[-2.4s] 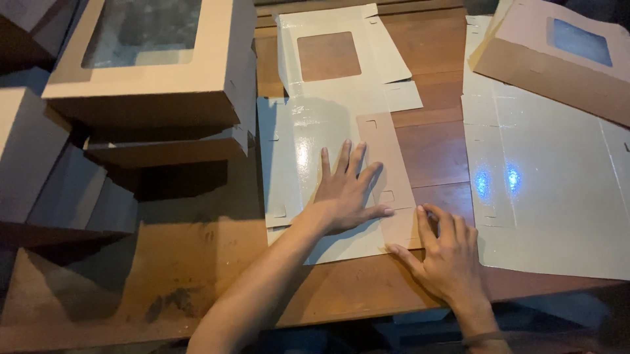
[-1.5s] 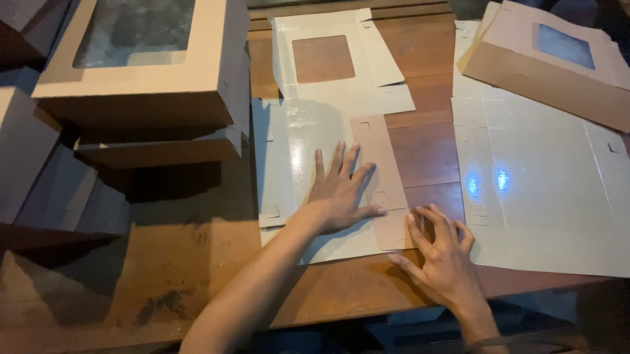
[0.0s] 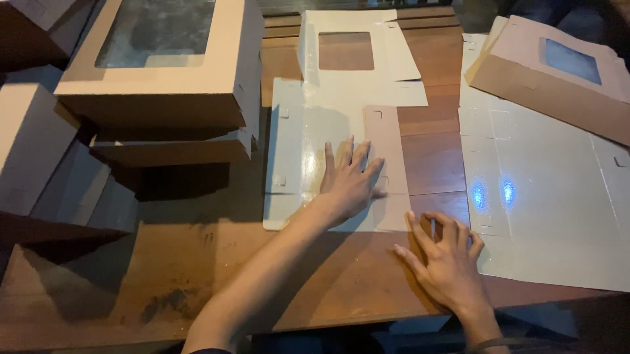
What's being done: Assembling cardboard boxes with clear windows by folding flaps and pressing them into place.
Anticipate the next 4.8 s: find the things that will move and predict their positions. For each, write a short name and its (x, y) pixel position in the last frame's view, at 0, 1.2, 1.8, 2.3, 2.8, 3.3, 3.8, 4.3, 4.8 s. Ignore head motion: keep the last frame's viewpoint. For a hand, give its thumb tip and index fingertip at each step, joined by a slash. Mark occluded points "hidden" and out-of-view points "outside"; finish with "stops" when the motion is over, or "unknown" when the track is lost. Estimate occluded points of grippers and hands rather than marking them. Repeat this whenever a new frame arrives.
flat cardboard box blank with clear window: (342, 120) (331, 110) (331, 117) (334, 134) (342, 160) (340, 184) stops
left hand: (387, 190)/(382, 158) (376, 173)/(371, 149) (378, 185)/(372, 161) (389, 206)/(371, 176) (397, 243)/(381, 206) (381, 187)/(376, 165) (380, 185)/(381, 165) (382, 186)/(388, 172) (389, 193)/(388, 172)
right hand: (398, 251)/(408, 214) (385, 245)/(404, 203) (399, 116)/(418, 100) (406, 116)/(431, 95) (433, 94)/(418, 103) (383, 152)/(381, 133) (386, 137)/(415, 103) (386, 132)/(411, 109) (381, 139)/(412, 106)

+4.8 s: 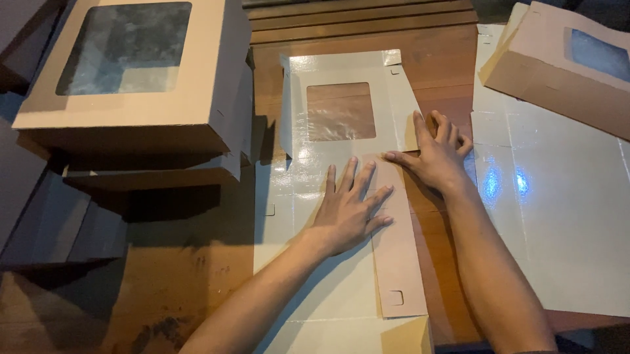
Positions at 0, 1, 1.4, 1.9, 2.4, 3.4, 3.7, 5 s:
flat cardboard box blank with clear window: (337, 201) (337, 203) (338, 204) (337, 203) (338, 203) (346, 236) (340, 252) (341, 252)
left hand: (390, 216)/(390, 190) (391, 217)/(390, 187) (391, 216)/(379, 179) (392, 216)/(379, 178) (391, 217)/(379, 178) (397, 256)/(392, 212) (392, 224)/(378, 204) (393, 207)/(380, 186)
right hand: (382, 153)/(416, 114) (383, 174)/(428, 112) (384, 182)/(426, 113) (386, 192)/(426, 112) (388, 201)/(421, 116) (393, 150)/(391, 141) (377, 172)/(389, 132) (379, 121)/(399, 85)

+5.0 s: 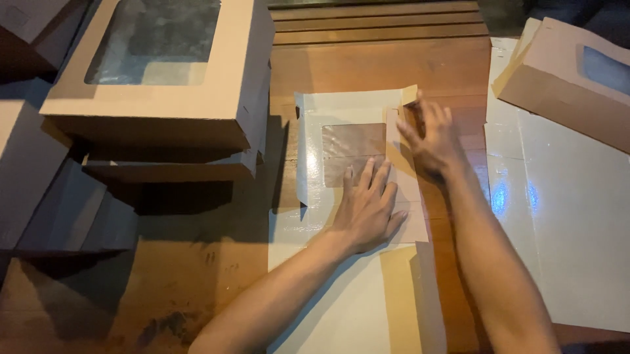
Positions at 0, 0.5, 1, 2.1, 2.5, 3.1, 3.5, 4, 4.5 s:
flat cardboard box blank with clear window: (350, 254) (353, 252) (351, 252) (352, 252) (353, 253) (354, 254) (355, 251) (353, 243) (353, 240)
left hand: (406, 211)/(393, 190) (406, 212)/(392, 187) (413, 222)/(393, 188) (409, 222)/(396, 187) (410, 221)/(394, 186) (415, 229)/(395, 186) (416, 230)/(397, 184) (415, 227)/(396, 177) (416, 225)/(396, 176)
right hand: (395, 126)/(416, 92) (384, 153)/(399, 116) (377, 151)/(399, 114) (405, 187)/(412, 158) (409, 213)/(417, 173) (417, 203)/(421, 179) (402, 191)/(409, 153) (416, 188)/(415, 176) (419, 198)/(419, 187)

